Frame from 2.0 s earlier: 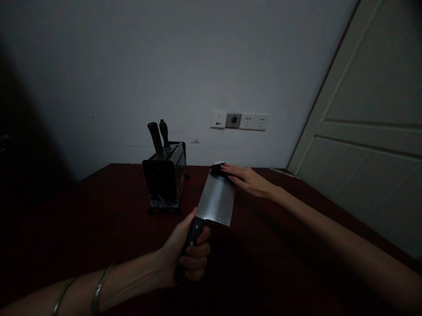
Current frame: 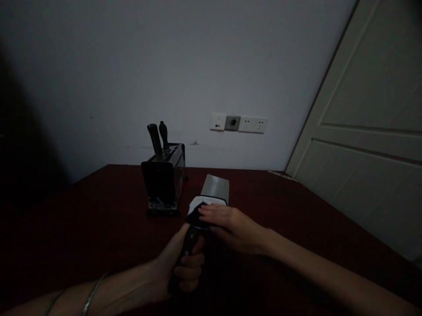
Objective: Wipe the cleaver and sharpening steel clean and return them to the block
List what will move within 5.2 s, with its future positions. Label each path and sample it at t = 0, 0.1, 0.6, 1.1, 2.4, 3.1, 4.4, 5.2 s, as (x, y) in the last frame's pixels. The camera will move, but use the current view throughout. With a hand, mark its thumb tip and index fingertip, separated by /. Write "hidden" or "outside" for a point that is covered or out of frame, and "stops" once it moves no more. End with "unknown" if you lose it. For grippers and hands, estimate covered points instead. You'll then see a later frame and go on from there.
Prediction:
steel cleaver with black handle: (210, 207) (210, 205) (207, 214) (212, 217) (213, 214) (210, 198) (220, 175) (221, 175)
black and white wiping cloth: (203, 211) (203, 216) (220, 185) (220, 179) (215, 196) (214, 214) (230, 181) (224, 186)
left hand: (193, 221)/(194, 249) (193, 221)/(194, 248) (191, 216)/(192, 245) (197, 219)/(195, 250) (197, 216)/(197, 244) (192, 208)/(195, 236) (207, 190)/(213, 211) (206, 195)/(213, 216)
right hand: (213, 230)/(197, 220) (215, 231)/(198, 221) (227, 200)/(215, 192) (227, 189)/(215, 183) (224, 211)/(209, 203) (228, 234)/(211, 226) (228, 191)/(219, 189) (220, 198)/(213, 197)

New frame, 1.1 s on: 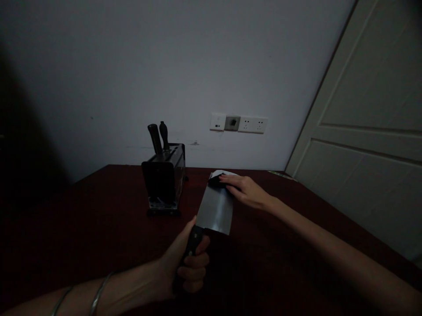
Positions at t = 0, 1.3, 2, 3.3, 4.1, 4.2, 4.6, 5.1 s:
steel cleaver with black handle: (213, 217) (214, 214) (210, 197) (220, 175) stops
black and white wiping cloth: (220, 179) (215, 196) (215, 214) (231, 181) (225, 186) stops
left hand: (197, 219)/(196, 250) (197, 216)/(198, 244) (192, 208)/(196, 236) (208, 190)/(214, 211) (207, 195)/(213, 216) stops
right hand: (228, 189)/(215, 183) (225, 211)/(210, 203) (229, 234)/(212, 225) (228, 191)/(220, 188) (221, 198)/(214, 197) (221, 198)/(217, 198) (220, 196)/(216, 197) (222, 199)/(213, 195)

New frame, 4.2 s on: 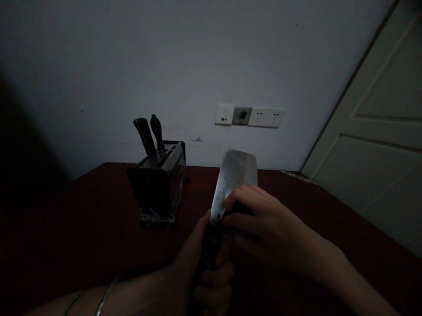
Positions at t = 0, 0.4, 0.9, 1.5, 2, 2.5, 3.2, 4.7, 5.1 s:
steel cleaver with black handle: (229, 190) (230, 190) (230, 190) (234, 188) (231, 185) (231, 190) (231, 193) (229, 196) (233, 205)
black and white wiping cloth: (239, 210) (237, 211) (238, 211) (239, 209) (233, 209) (241, 213) (231, 219) (243, 220) (276, 211)
left hand: (209, 217)/(217, 264) (212, 218)/(217, 263) (212, 218)/(218, 266) (214, 220)/(221, 269) (209, 216)/(216, 266) (210, 218)/(218, 272) (209, 222)/(216, 275) (210, 221)/(210, 278) (213, 220)/(219, 276)
right hand: (229, 231)/(222, 228) (227, 229)/(222, 228) (230, 233)/(216, 225) (229, 229)/(218, 222) (229, 232)/(213, 222) (234, 237)/(219, 233) (224, 242)/(213, 235) (233, 247)/(233, 249) (271, 223)/(249, 226)

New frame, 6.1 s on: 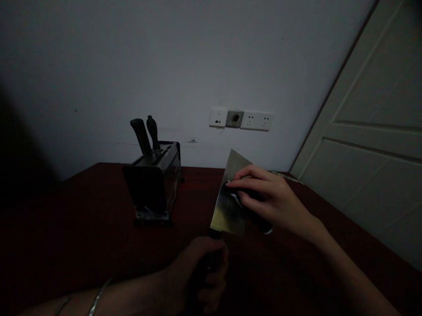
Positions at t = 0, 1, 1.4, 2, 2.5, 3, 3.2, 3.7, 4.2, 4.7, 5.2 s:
steel cleaver with black handle: (228, 207) (221, 194) (220, 193) (213, 192) (214, 198) (212, 203) (209, 209) (206, 211) (205, 210) stops
black and white wiping cloth: (252, 205) (252, 206) (258, 205) (233, 208) (228, 218) (228, 231) (226, 235) (225, 250) (232, 250) (235, 246) (236, 242)
left hand: (222, 242)/(222, 265) (215, 223)/(217, 241) (221, 230)/(221, 241) (223, 235)/(217, 239) (227, 229)/(222, 236) (231, 236)/(220, 241) (229, 243)/(219, 246) (226, 251)/(219, 247) (223, 254)/(216, 247) (221, 250)/(216, 244) (223, 253)/(217, 249)
right hand: (241, 193)/(226, 188) (238, 199)/(223, 192) (245, 194)/(230, 192) (226, 212)/(212, 209) (222, 225)/(211, 221) (219, 232)/(211, 229) (218, 239)/(206, 233) (212, 243)/(202, 235) (217, 241)/(209, 236) (221, 239)/(213, 235) (220, 246)/(209, 235)

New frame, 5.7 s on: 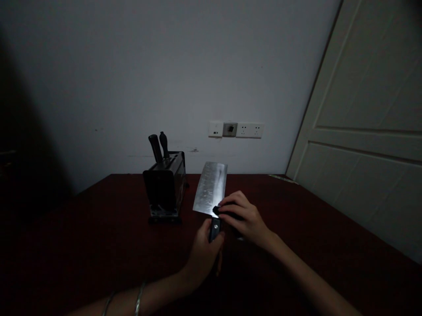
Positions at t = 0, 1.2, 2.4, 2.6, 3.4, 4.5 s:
steel cleaver with black handle: (210, 198) (212, 195) (207, 193) (208, 194) (201, 181) (221, 204)
black and white wiping cloth: (231, 216) (230, 210) (235, 224) (231, 228) (244, 239) hidden
left hand: (225, 231)/(221, 230) (226, 231)/(222, 230) (222, 224)/(219, 225) (222, 224)/(218, 225) (226, 207)/(219, 208) (228, 201)/(237, 215)
right hand: (223, 217)/(218, 211) (225, 224)/(214, 216) (228, 224)/(219, 222) (222, 231)/(217, 230) (243, 233)/(229, 218) (237, 237)/(228, 219)

